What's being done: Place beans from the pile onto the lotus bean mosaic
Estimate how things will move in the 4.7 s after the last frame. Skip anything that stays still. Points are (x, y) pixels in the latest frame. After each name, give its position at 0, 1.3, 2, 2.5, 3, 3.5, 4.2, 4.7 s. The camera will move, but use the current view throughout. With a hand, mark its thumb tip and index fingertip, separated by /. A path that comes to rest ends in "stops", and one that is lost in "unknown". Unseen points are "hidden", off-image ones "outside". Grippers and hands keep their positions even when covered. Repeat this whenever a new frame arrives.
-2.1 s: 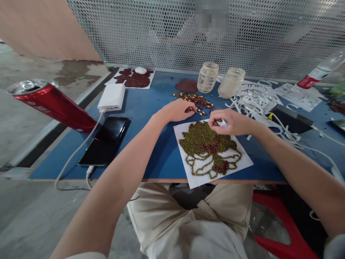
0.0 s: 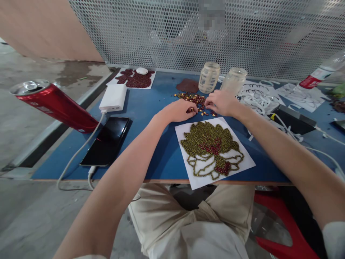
small red bean: hidden hidden hidden (202, 108) (205, 152) hidden hidden hidden
right hand: (207, 108)/(206, 109) (206, 154)/(213, 152) (207, 108)/(207, 109) (204, 109)/(203, 111) (204, 153)/(209, 156) (205, 151)/(210, 152) (203, 108)/(206, 110) (202, 111)/(202, 114)

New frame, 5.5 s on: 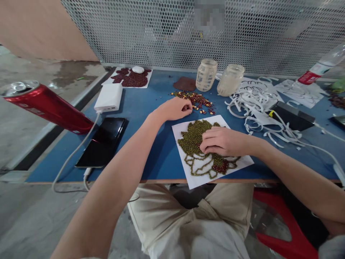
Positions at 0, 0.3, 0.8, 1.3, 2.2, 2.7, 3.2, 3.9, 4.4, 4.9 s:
small red bean: hidden hidden hidden hidden (196, 108) (203, 149) hidden hidden hidden hidden
right hand: (203, 151)/(205, 156) (201, 151)/(207, 151) (199, 137)/(208, 136) (199, 110)/(199, 111) (197, 107)/(197, 109) (202, 146)/(206, 151) (202, 149)/(204, 151) (200, 155)/(205, 150) (207, 120)/(205, 118) (195, 108)/(195, 109)

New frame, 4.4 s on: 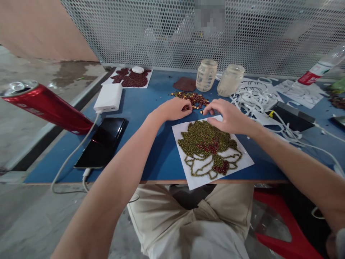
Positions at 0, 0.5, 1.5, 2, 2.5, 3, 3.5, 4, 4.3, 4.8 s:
small red bean: hidden (194, 108) (202, 153) hidden hidden hidden hidden hidden hidden hidden
small red bean: hidden hidden hidden hidden hidden (194, 107) (198, 118) (200, 153) hidden hidden
right hand: (207, 120)/(205, 119) (195, 108)/(195, 110) (204, 153)/(207, 156) (201, 154)/(205, 153) (200, 109)/(201, 110) (194, 109)/(195, 109) (199, 119)/(201, 121) (201, 153)/(202, 157) (198, 151)/(202, 151) (196, 146)/(203, 145)

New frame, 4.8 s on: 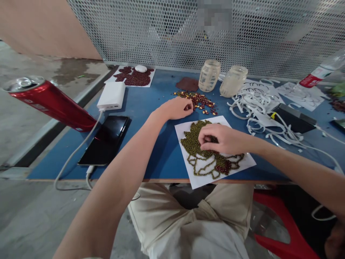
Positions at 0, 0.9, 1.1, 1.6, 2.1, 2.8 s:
small red bean: hidden (197, 102) (199, 99) (202, 151) (203, 151) hidden
right hand: (200, 145)/(206, 145) (199, 103)/(198, 104) (200, 99)/(199, 101) (202, 150)/(206, 154) (202, 148)/(204, 152) (201, 150)/(205, 149)

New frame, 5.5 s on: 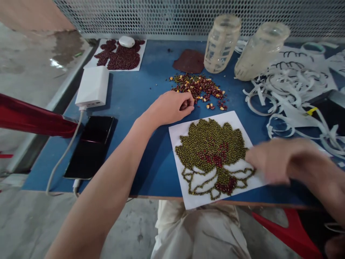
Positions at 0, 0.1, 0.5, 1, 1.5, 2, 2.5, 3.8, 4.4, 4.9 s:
small red bean: hidden hidden hidden hidden hidden hidden hidden (205, 99) (195, 166) hidden
left hand: (191, 108)/(191, 109) (192, 108)/(191, 109) (193, 107)/(193, 107) (194, 106)/(193, 107) (193, 106)/(193, 106) (193, 106)/(193, 106) (193, 107)/(193, 106) (186, 102)/(187, 101) stops

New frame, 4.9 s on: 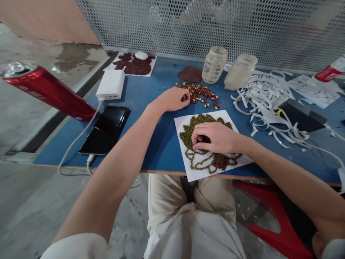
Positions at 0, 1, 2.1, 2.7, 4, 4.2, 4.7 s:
small red bean: hidden (202, 94) (193, 148) hidden hidden hidden hidden
small red bean: hidden hidden hidden hidden (202, 91) (199, 97) (194, 149)
right hand: (193, 147)/(198, 145) (203, 94)/(202, 95) (192, 146)/(194, 151) (191, 148)/(196, 147) (204, 90)/(203, 93) (199, 98)/(200, 100) (195, 149)/(197, 151)

